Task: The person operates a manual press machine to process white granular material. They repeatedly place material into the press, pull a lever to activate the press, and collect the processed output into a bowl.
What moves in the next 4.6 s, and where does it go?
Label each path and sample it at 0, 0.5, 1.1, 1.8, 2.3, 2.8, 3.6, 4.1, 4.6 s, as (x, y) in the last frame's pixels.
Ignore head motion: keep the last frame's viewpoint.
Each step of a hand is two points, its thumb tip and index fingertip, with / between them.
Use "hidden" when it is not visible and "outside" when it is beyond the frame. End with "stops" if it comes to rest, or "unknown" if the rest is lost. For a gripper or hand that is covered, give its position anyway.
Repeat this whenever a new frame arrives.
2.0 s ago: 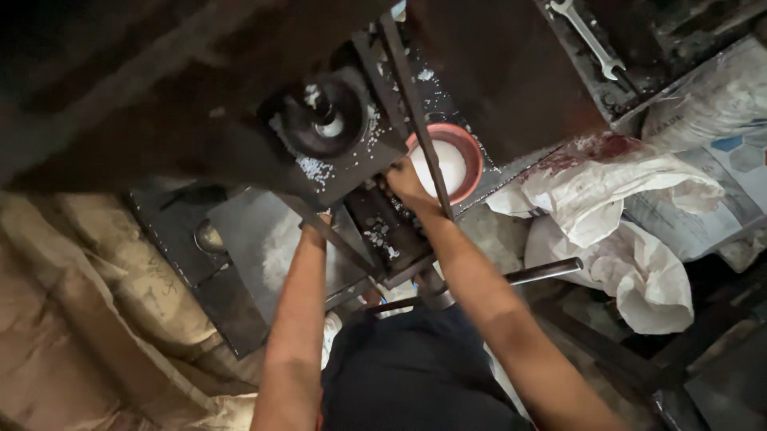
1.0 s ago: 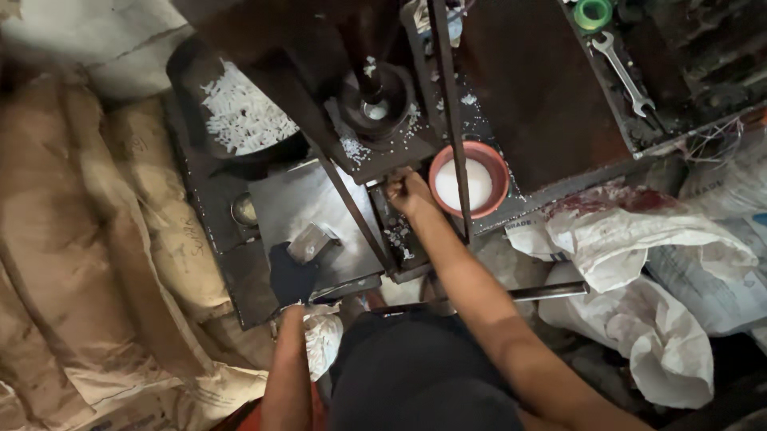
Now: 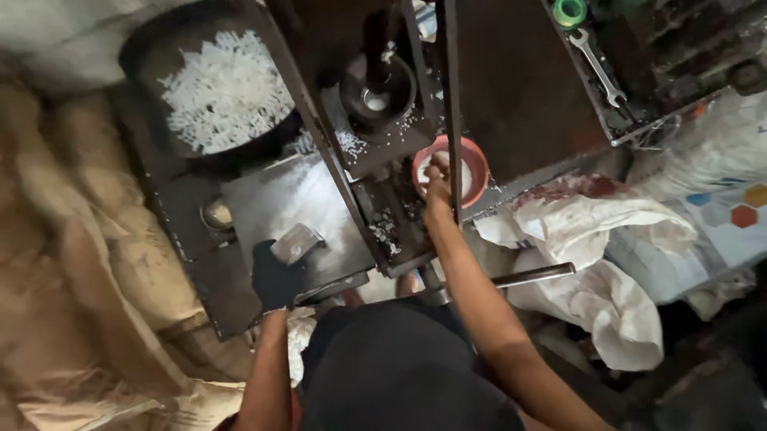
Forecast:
steel mold block: (295, 243) (285, 240) (283, 237) (289, 244) (289, 244) (289, 240) (298, 252) (332, 248) (313, 250)
flat steel mold plate: hidden hidden (291, 250) (319, 237) hidden hidden hidden hidden hidden
left hand: (303, 262)/(274, 242) (300, 254)/(266, 246) (278, 314)/(282, 309) (326, 245)/(322, 238) (354, 186)/(350, 178) (297, 259)/(280, 220) (304, 256)/(301, 222) (342, 260)/(329, 223) (318, 277)/(303, 226)
right hand: (432, 165)/(434, 157) (406, 201)/(407, 199) (285, 264)/(307, 217) (370, 255)/(370, 249) (413, 231)/(415, 224) (402, 226)/(409, 225) (406, 229)/(416, 236) (408, 229)/(417, 236) (399, 246)/(399, 239)

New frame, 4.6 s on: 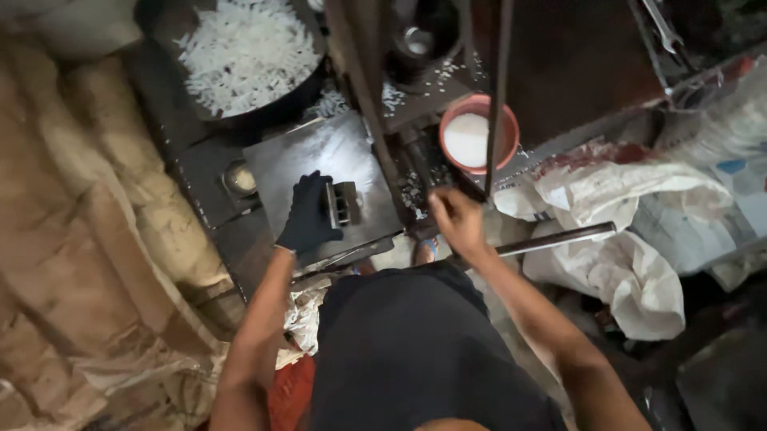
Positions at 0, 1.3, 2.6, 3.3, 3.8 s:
steel mold block: (339, 204) (314, 199) (301, 205) stops
flat steel mold plate: hidden (358, 125) hidden hidden (332, 193)
left hand: (344, 231)/(330, 178) (293, 177)/(295, 178) (311, 221)/(296, 218) (371, 138)/(365, 121) (343, 204)/(329, 194)
right hand: (432, 195)/(432, 189) (344, 214)/(342, 220) (298, 199)/(286, 192) (427, 184)/(431, 182) (384, 218)/(381, 215)

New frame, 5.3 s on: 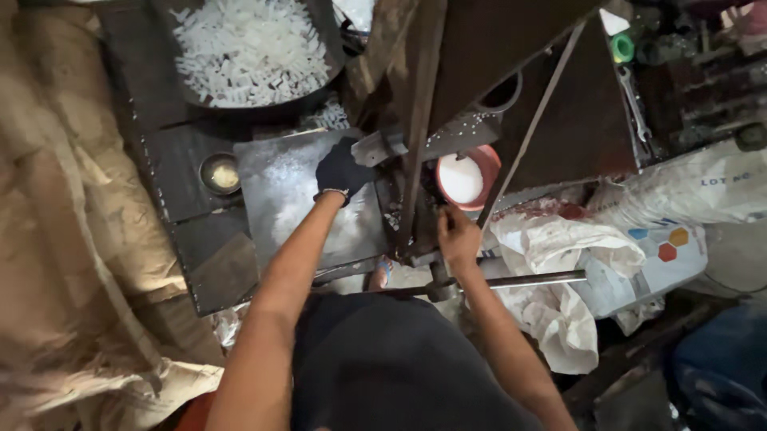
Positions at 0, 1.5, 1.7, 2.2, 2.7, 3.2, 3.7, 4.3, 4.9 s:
steel mold block: (373, 148) (394, 178) stops
steel clamp crossbar handle: (443, 289) (436, 300) (434, 300) (432, 297) (431, 298) (436, 302) stops
green press control lever: hidden hidden hidden hidden hidden outside outside (760, 81) (751, 84)
left hand: (377, 174)/(355, 141) (325, 253)/(330, 253) (355, 287)/(356, 283) (340, 328)/(332, 321) (361, 332)/(345, 330) (405, 247)/(391, 236) (396, 231)/(393, 231) (405, 233)/(406, 235) (407, 235)/(407, 233)
right hand: (443, 213)/(445, 210) (467, 270)/(471, 260) (448, 266)/(436, 275) (558, 249)/(542, 249) (510, 250)/(523, 253) (619, 213)/(614, 208) outside outside outside/(760, 50)

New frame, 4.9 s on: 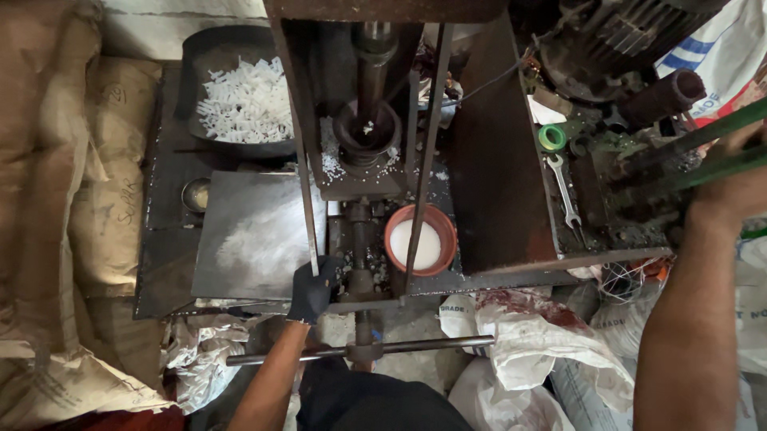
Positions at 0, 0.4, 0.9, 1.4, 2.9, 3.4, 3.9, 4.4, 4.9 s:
steel clamp crossbar handle: (364, 351) (364, 351) (364, 351) (364, 351) (364, 351) (361, 342) (373, 349) (372, 334) (376, 353)
green press control lever: (709, 172) (706, 179) (695, 184) (694, 183) (712, 197) (712, 197) hidden hidden hidden
left hand: (334, 262)/(338, 262) (333, 261)/(339, 264) (331, 260)/(338, 260) (333, 259)/(341, 260) (319, 288)/(315, 277) (276, 365)/(262, 349) (265, 352)/(260, 352) (295, 334)/(293, 328) (271, 278)/(280, 269)
right hand: (753, 137)/(735, 144) (739, 138)/(742, 142) (732, 149)/(721, 155) (719, 150)/(716, 157) (748, 223)/(733, 233) (676, 257)/(706, 255) (503, 320)/(489, 324) (487, 329)/(468, 344) (244, 333)/(256, 323)

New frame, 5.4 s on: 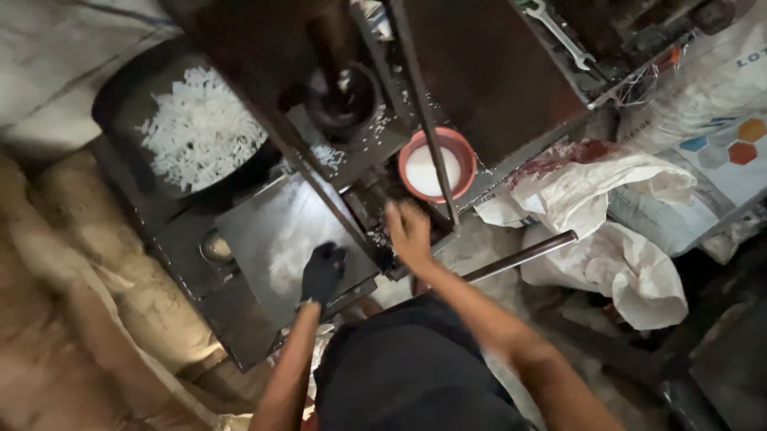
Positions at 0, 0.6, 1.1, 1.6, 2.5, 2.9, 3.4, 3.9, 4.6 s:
steel mold block: hidden hidden (302, 250) (294, 272) (287, 275) (290, 265) (281, 273) stops
flat steel mold plate: hidden hidden hidden hidden hidden (305, 272) (305, 278) (321, 267) hidden
left hand: (339, 254)/(332, 248) (334, 190)/(319, 182) (315, 264)/(279, 254) (303, 289)/(271, 277) (299, 281)/(262, 280) (259, 307)/(266, 302) (291, 345)/(292, 333) (327, 278)/(313, 266) (344, 200)/(336, 198)
right hand: (390, 209)/(391, 223) (372, 171)/(372, 178) (371, 174)/(366, 174) (368, 169)/(365, 164) (417, 167)/(425, 167) (351, 280)/(348, 275) (293, 303)/(304, 251) (346, 289)/(341, 281) (398, 234)/(401, 229)

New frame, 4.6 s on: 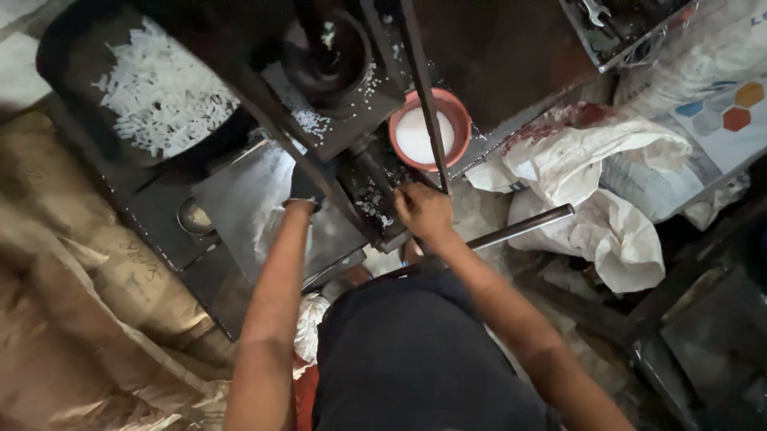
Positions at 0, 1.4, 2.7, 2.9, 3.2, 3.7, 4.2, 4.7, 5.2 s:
steel mold block: (271, 230) (307, 227) (268, 239) (268, 238) (268, 234) (258, 234) (258, 245) (269, 239) (269, 239)
white molded plastic piece: hidden hidden hidden hidden (301, 233) (303, 217) hidden hidden hidden
left hand: (336, 157)/(327, 154) (330, 245)/(293, 191) (246, 221)/(243, 216) (245, 220)/(241, 215) (245, 219)/(246, 217) (244, 262)/(227, 249) (283, 257)/(229, 247) (287, 264)/(276, 265) (329, 155)/(318, 142)
right hand: (396, 192)/(399, 188) (395, 195)/(410, 208) (283, 235)/(292, 242) (293, 234)/(295, 239) (311, 236)/(311, 240) (316, 223)/(313, 228) (270, 224)/(235, 219) (286, 266)/(280, 261) (392, 202)/(396, 198)

